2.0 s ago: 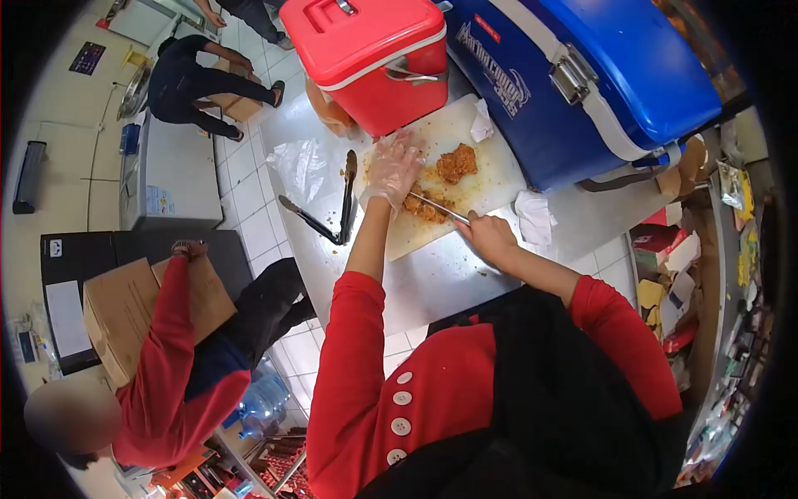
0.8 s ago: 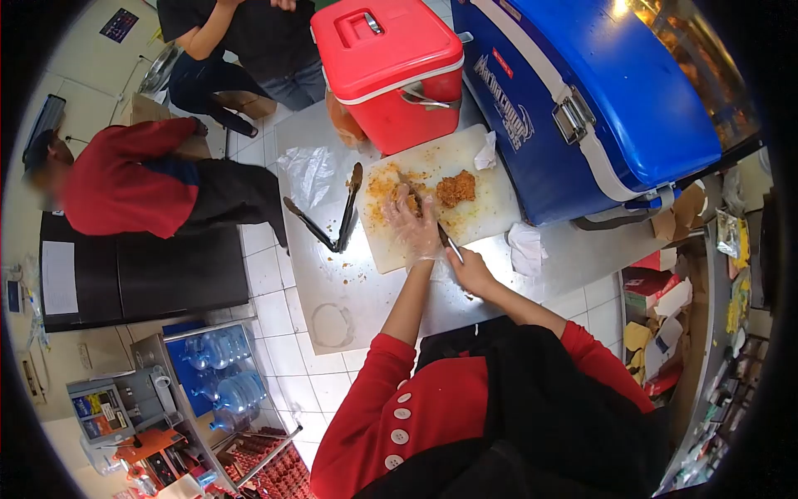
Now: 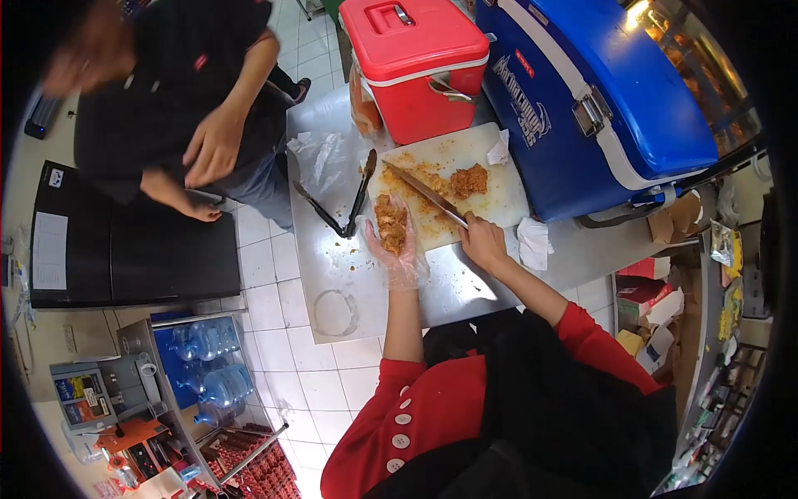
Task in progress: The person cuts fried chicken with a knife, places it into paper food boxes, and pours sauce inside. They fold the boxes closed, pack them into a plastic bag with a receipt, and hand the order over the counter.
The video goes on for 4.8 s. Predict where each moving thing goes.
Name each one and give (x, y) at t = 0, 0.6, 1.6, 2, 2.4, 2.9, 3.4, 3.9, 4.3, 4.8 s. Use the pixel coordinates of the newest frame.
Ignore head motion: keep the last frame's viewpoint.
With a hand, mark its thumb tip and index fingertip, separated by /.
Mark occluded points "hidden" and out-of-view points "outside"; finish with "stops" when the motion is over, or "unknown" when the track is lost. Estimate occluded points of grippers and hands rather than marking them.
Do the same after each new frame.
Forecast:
chopped fried chicken pieces: (390, 225) (460, 232) (691, 210) (690, 217) stops
small handful of fried chicken bits: hidden hidden hidden hidden hidden (449, 193) (434, 176) (594, 241) (720, 217) (717, 216)
left hand: (367, 220)/(380, 201) (453, 214)/(469, 199) (698, 194)/(694, 198) (727, 239)/(725, 250) (577, 262)/(567, 246) (458, 192)/(454, 182) (447, 184)/(444, 182) (600, 241)/(582, 223) (720, 226)/(722, 222) (712, 229)/(721, 224)
right hand: (460, 228)/(468, 223) (501, 246)/(498, 236) (698, 238)/(701, 231) (697, 245)/(701, 237) (684, 251)/(692, 239) (650, 282)/(655, 268) (637, 300)/(637, 286) (645, 310)/(646, 302) (660, 302)/(660, 295) (694, 281)/(696, 276)

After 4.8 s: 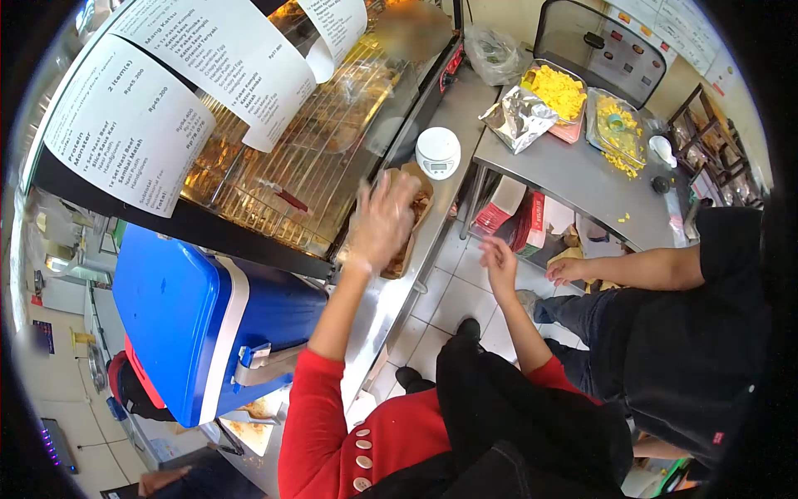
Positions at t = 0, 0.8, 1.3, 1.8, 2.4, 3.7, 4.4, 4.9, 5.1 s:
clear plastic sauce pitcher: (183, 403) (183, 403) (183, 403) (183, 403) (188, 391) outside outside outside outside
left hand: (408, 213)/(416, 185) (308, 440)/(296, 428) (293, 472)/(287, 468) (264, 470)/(248, 456) (192, 393)/(177, 400) (265, 491)/(265, 488) outside outside outside
right hand: (485, 249)/(483, 240) (278, 414)/(280, 414) (263, 468)/(266, 459) (234, 425)/(239, 424) (372, 470)/(373, 459) outside outside outside outside

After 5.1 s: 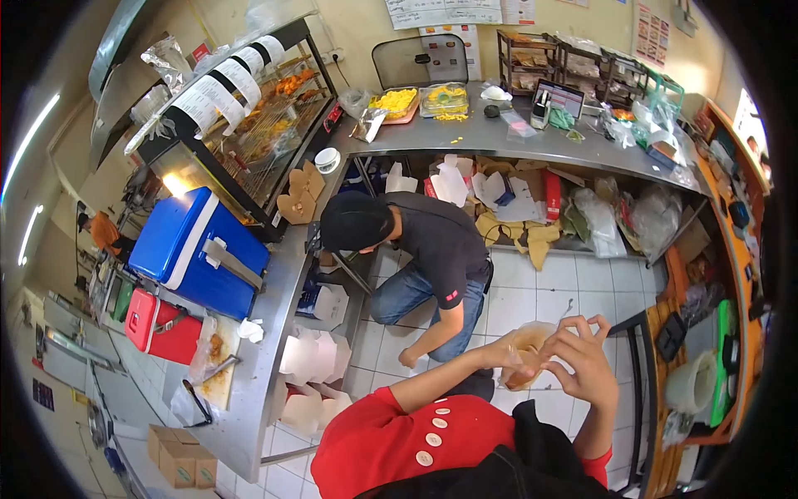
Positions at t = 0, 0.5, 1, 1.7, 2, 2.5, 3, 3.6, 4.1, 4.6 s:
clear plastic sauce pitcher: (527, 354) (594, 200) (562, 129) (514, 106) (507, 104) (514, 99) (522, 93) (495, 101) (470, 96) (460, 110)
left hand: (529, 376)/(548, 337) (597, 231)/(594, 213) (572, 129)/(554, 122) (520, 106)/(503, 107) (512, 101)/(498, 103) (518, 99)/(505, 101) (526, 93)/(511, 96) (520, 139)/(507, 143) (547, 192)/(547, 197) (505, 199)/(500, 210)
right hand: (544, 367)/(551, 360) (618, 197)/(622, 191) (574, 172)/(569, 133) (529, 146)/(514, 125) (525, 139)/(507, 124) (532, 131)/(513, 120) (543, 124)/(518, 112) (513, 117)/(497, 106) (481, 117)/(471, 99) (462, 126)/(450, 105)

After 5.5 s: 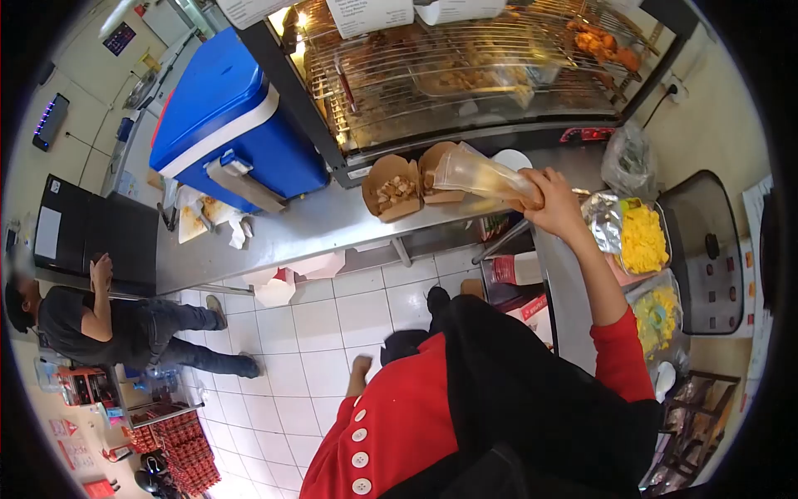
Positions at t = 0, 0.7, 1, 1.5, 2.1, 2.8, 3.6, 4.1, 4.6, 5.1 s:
clear plastic sauce pitcher: (486, 177) (466, 164) (470, 162) (478, 153) (425, 165) (423, 170) (431, 172) (259, 203) (262, 212) (269, 212)
brown paper food box: (393, 188) (393, 188) (393, 188) (393, 188) (393, 188) (393, 188) (393, 188) (393, 188) (401, 193) (451, 271)
left hand: (371, 353)/(368, 350) (329, 282)/(332, 279) (320, 303)/(322, 302) (333, 319)/(337, 320) (337, 319)/(340, 319) (337, 327)/(340, 326) (333, 317)/(331, 327) (293, 222)/(266, 209) (286, 224)/(254, 226) (392, 249)/(396, 222)
right hand: (530, 205)/(527, 170) (511, 188)/(503, 156) (514, 189)/(507, 155) (522, 186)/(514, 149) (472, 191)/(463, 155) (473, 191)/(455, 157) (476, 201)/(468, 164) (288, 258)/(291, 204) (390, 199)/(404, 220) (482, 271)/(481, 275)

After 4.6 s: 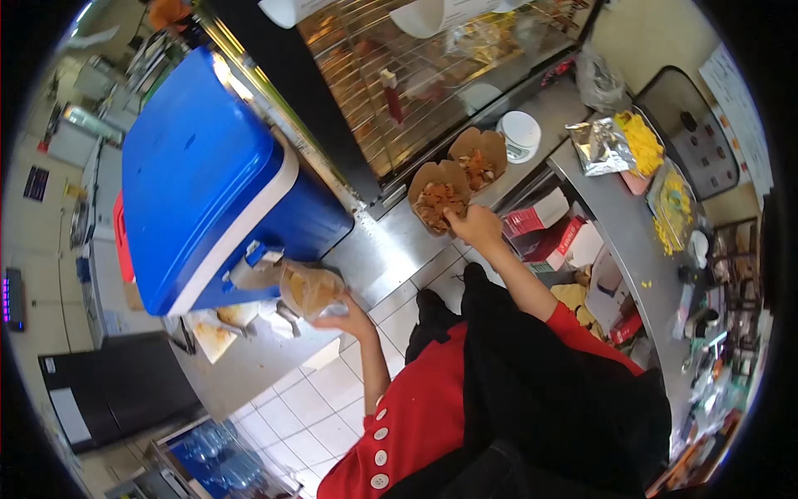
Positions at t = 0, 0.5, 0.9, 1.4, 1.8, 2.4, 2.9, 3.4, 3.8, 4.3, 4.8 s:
brown paper food box: (439, 198) (519, 249) (655, 276) (639, 278) (642, 277) (640, 294) (642, 294) (644, 297) (644, 296) stops
left hand: (342, 289)/(306, 310) (486, 259)/(473, 231) (625, 301)/(627, 299) (560, 332)/(553, 326) (678, 270)/(678, 254) (666, 296)/(667, 271) (675, 304)/(684, 285) (677, 296)/(678, 293) stops
right hand: (449, 210)/(467, 224) (566, 237)/(563, 241) (687, 290)/(684, 292) (615, 383)/(610, 379) (694, 298)/(688, 296) (697, 306)/(689, 293) (676, 297)/(681, 282) (682, 296)/(681, 291) (682, 297)/(681, 293) (681, 297)/(684, 291) (674, 303)/(680, 291)

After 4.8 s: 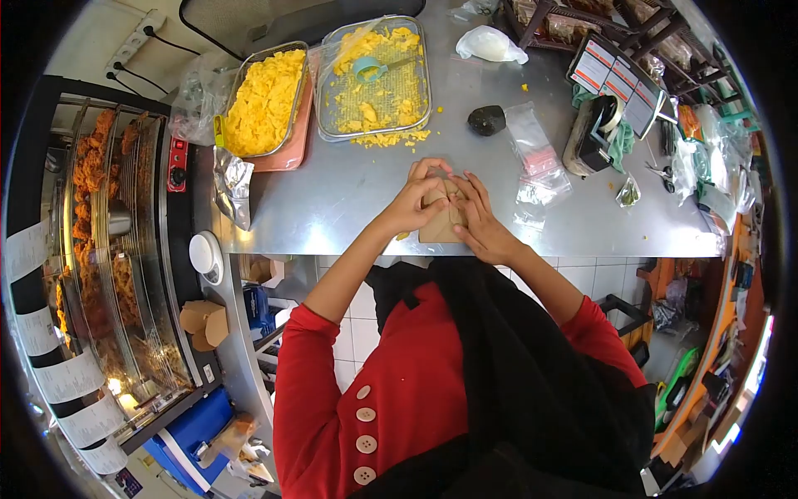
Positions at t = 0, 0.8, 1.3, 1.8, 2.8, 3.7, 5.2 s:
brown paper food box: (446, 213) (451, 214) (448, 199) (482, 162) (482, 169) stops
brown paper food box: (203, 324) (203, 324) (203, 324) (203, 324) (212, 325) (288, 216) (366, 220)
left hand: (446, 204)/(443, 196) (444, 202)/(443, 196) (436, 195)/(433, 185) (236, 316)/(229, 347) (219, 331)/(203, 346) (305, 267)/(257, 223) (369, 231)/(344, 191)
right hand: (455, 227)/(452, 198) (452, 193)/(453, 191) (443, 206)/(445, 176) (458, 192)/(484, 132) (230, 312)/(201, 298) (299, 210)/(309, 202) (364, 213)/(353, 186)

